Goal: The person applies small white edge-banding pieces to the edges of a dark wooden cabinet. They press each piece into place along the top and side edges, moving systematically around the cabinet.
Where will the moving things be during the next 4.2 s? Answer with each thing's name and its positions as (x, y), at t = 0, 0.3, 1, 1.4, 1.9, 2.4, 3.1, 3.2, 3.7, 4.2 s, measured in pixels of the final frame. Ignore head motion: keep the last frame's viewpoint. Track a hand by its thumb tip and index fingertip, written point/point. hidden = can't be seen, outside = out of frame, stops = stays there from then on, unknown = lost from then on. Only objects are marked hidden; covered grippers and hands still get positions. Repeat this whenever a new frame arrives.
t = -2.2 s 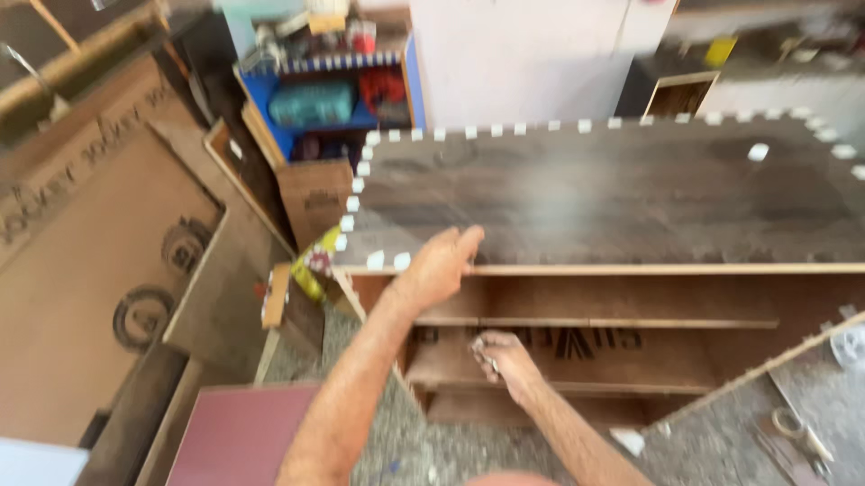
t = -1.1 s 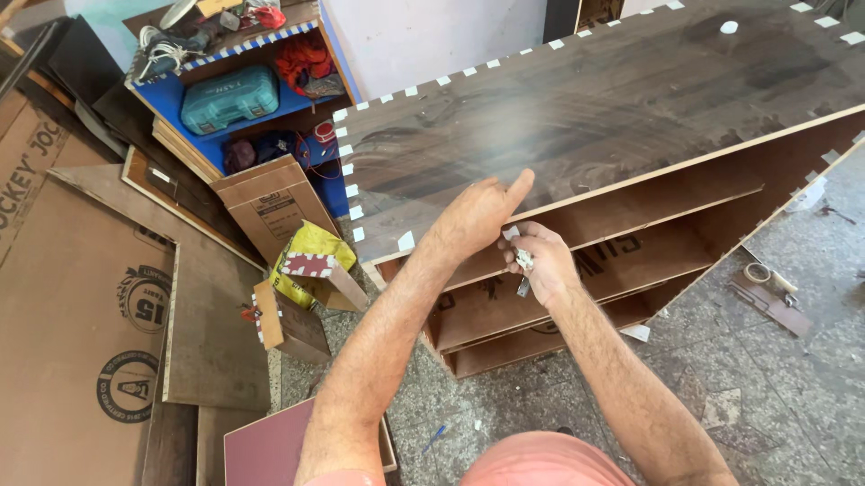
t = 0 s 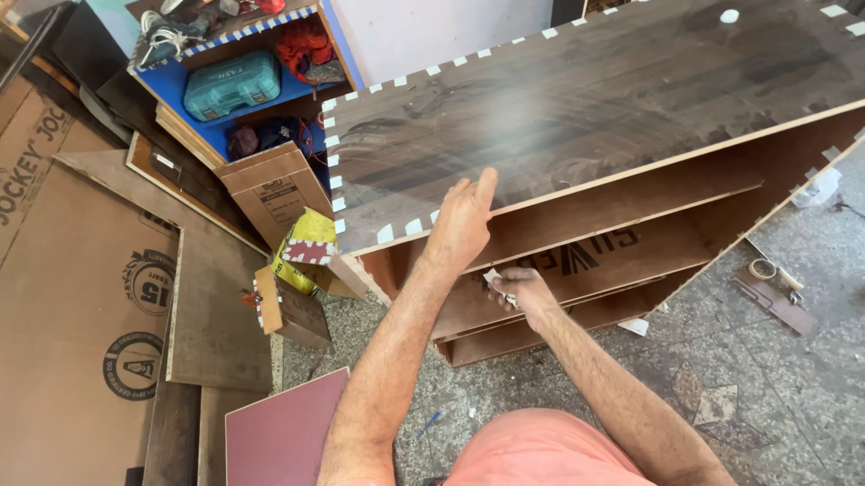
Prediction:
crumpled wad of white tape: (500, 288) (494, 281) (485, 244) (477, 221) (500, 289) (490, 333) (492, 332) (491, 331) (491, 310) (465, 277)
left hand: (479, 210)/(492, 175) (467, 219)/(472, 173) (461, 213)/(469, 176) (493, 236)/(491, 222) (428, 254)/(417, 227) (437, 249)/(435, 207) (446, 247)/(444, 199) (436, 246)/(438, 192) (428, 248)/(439, 216) (438, 274)/(426, 248)
right hand: (495, 282)/(491, 286) (487, 274)/(483, 278) (484, 230)/(470, 226) (485, 227)/(476, 233) (493, 284)/(489, 286) (488, 330)/(479, 333) (486, 331)/(478, 333) (487, 330)/(477, 330) (481, 302)/(472, 303) (461, 276)/(459, 281)

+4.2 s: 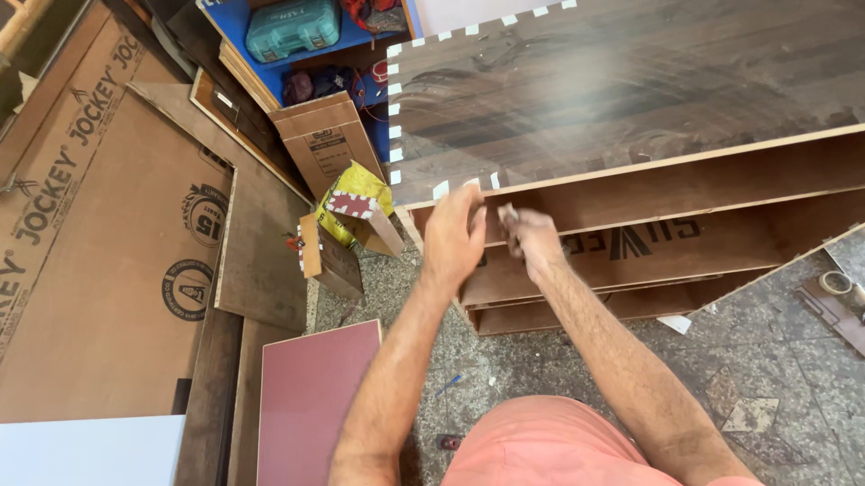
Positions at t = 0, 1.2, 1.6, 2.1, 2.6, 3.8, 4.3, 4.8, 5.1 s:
crumpled wad of white tape: (510, 221) (517, 225) (509, 208) (518, 232) (519, 226) (511, 252) (502, 263) (492, 237) (418, 218)
small white tape piece: (472, 184) (472, 184) (472, 184) (479, 162) (485, 141) hidden hidden hidden hidden
left hand: (484, 210)/(478, 181) (480, 177)/(507, 130) (501, 234)/(497, 200) (481, 167)/(500, 120) (485, 164)/(498, 113) (469, 182)/(479, 133) (473, 188)/(482, 143) (441, 201)/(460, 173) (410, 236)/(406, 219)
right hand: (506, 219)/(502, 224) (512, 219)/(504, 226) (508, 207)/(500, 209) (515, 229)/(512, 239) (515, 224)/(511, 233) (511, 249)/(507, 253) (502, 262)/(500, 270) (492, 237)/(481, 239) (424, 220)/(412, 221)

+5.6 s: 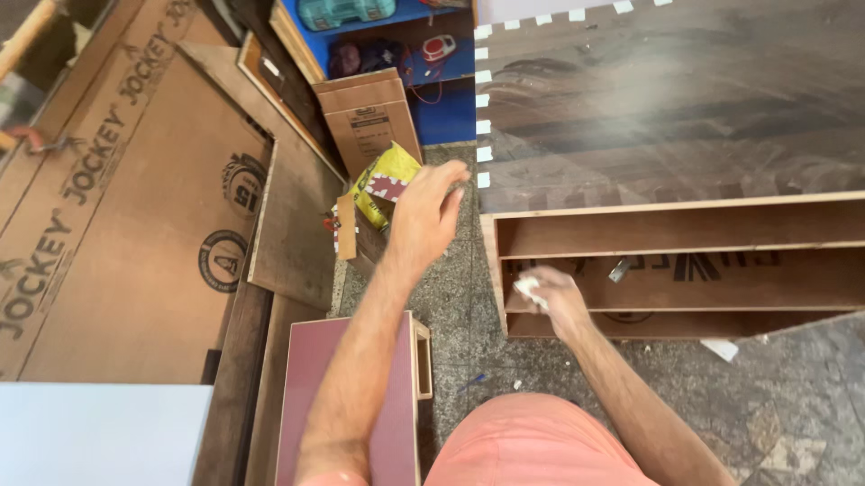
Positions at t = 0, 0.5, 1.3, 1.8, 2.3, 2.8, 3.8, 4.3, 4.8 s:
crumpled wad of white tape: (530, 290) (645, 353) (635, 342) (626, 332) (561, 207) (506, 101) (509, 151) (514, 160) (511, 190)
small white tape piece: (484, 180) (484, 180) (484, 180) (484, 180) (484, 180) (484, 180) (594, 169) (575, 210) hidden
left hand: (460, 192)/(464, 171) (518, 161)/(524, 134) outside outside (525, 56)/(540, 72) (537, 101)/(537, 107) (542, 154)/(532, 163) (553, 157)/(536, 175) (538, 200)/(529, 204)
right hand: (530, 286)/(524, 274) (646, 341)/(636, 335) (800, 336)/(774, 338) (650, 324)/(637, 320) (512, 101)/(531, 95) (557, 72)/(585, 68) (595, 164)/(604, 171) (563, 204)/(562, 205) (551, 156)/(572, 153)

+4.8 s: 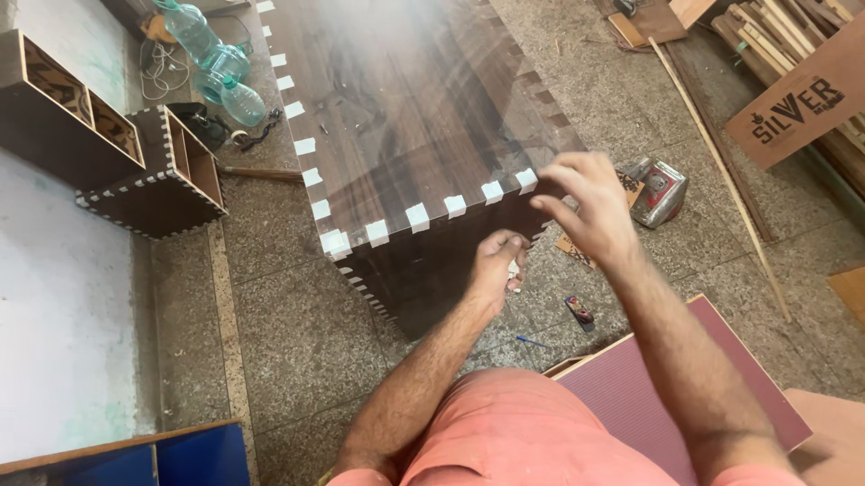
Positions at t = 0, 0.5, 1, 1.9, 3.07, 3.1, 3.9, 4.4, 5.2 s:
crumpled wad of white tape: (514, 273) (502, 276) (502, 273) (504, 265) (497, 278) (497, 278) (494, 270) (491, 276) (495, 284)
left hand: (519, 240)/(527, 247) (505, 244)/(513, 250) (505, 242)/(513, 250) (506, 232)/(517, 245) (495, 250)/(504, 254) (496, 250)/(505, 254) (489, 242)/(503, 243) (492, 252)/(500, 252) (498, 260)/(507, 260)
right hand: (535, 207)/(541, 182) (524, 191)/(539, 166) (529, 184)/(537, 169) (533, 180)/(541, 176) (513, 187)/(517, 164) (513, 187)/(517, 166) (520, 221)/(523, 219) (503, 206)/(511, 181) (518, 177)/(520, 166)

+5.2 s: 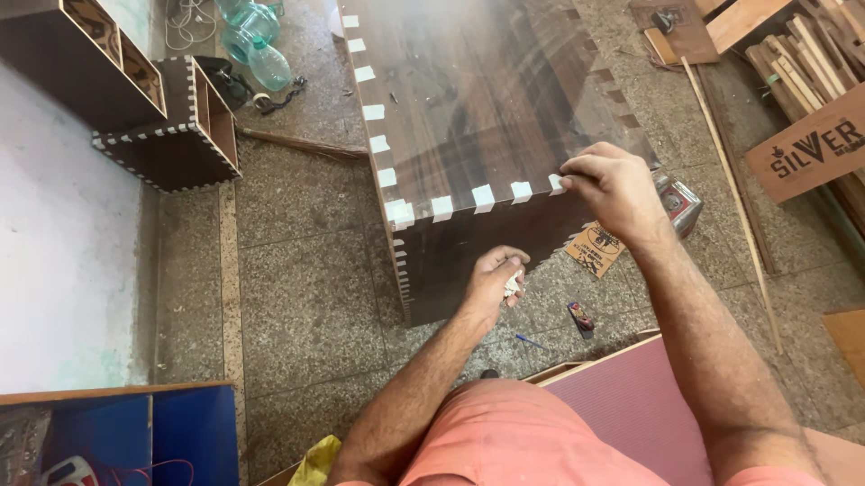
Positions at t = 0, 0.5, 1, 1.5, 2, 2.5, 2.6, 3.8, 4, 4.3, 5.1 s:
crumpled wad of white tape: (512, 285) (517, 272) (526, 273) (523, 277) (522, 276) (518, 274) (513, 274) (506, 231) (512, 236) (514, 245) (500, 266)
small white tape piece: (556, 184) (554, 209) hidden hidden hidden hidden hidden hidden hidden hidden hidden
small white tape piece: (482, 198) (482, 198) (482, 198) (482, 198) (482, 198) (482, 198) (482, 198) (537, 173) (548, 171) (536, 171) (510, 175)
left hand: (518, 262)/(527, 263) (518, 243)/(531, 249) (530, 253)/(538, 252) (528, 254)/(536, 254) (527, 256)/(535, 257) (521, 253)/(529, 254) (518, 253)/(525, 254) (504, 203)/(512, 209) (510, 201)/(522, 212) (516, 213)/(520, 217) (501, 235)/(508, 234)
right hand: (560, 181)/(564, 171) (565, 216)/(568, 213) (526, 218)/(535, 188) (532, 200)/(538, 173) (528, 197)/(535, 182) (531, 185)/(536, 178) (537, 186)/(537, 180) (525, 188)/(532, 164) (527, 179)/(535, 162) (525, 178)/(535, 166) (521, 162)/(528, 157)

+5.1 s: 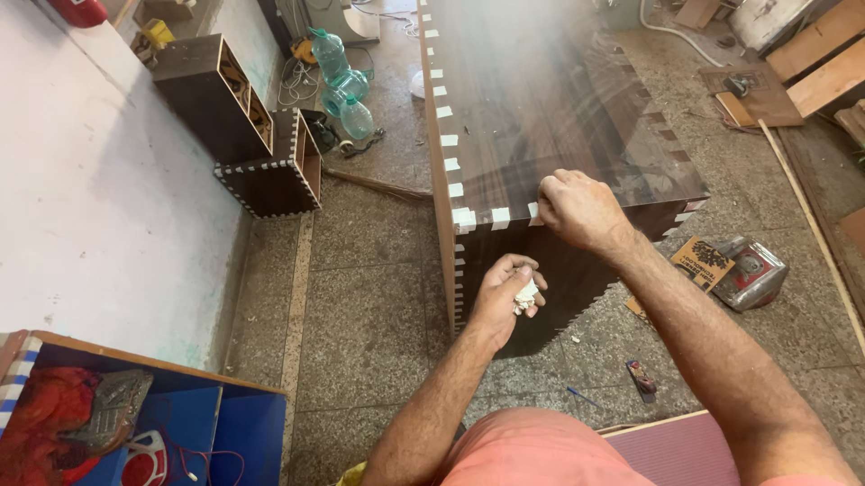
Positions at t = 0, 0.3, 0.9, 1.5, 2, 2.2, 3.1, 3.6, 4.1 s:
crumpled wad of white tape: (526, 294) (526, 294) (532, 297) (532, 294) (535, 289) (534, 294) (536, 306) stops
small white tape piece: (534, 212) (535, 214) (533, 216) (543, 218) (548, 223) (548, 223) (555, 225) (559, 230) (563, 236)
left hand: (527, 266)/(533, 266) (528, 267)/(536, 268) (535, 270)/(542, 270) (535, 270)/(541, 270) (529, 263)/(544, 265) (539, 269)/(546, 268) (541, 285)/(547, 285) stops
right hand: (544, 202)/(550, 198) (543, 223)/(546, 198) (537, 226)/(546, 211) (550, 215)/(553, 209) (554, 273)/(558, 266) (550, 288)/(547, 273) (550, 237)/(561, 221) (553, 241)/(561, 222) (563, 227)/(565, 222)

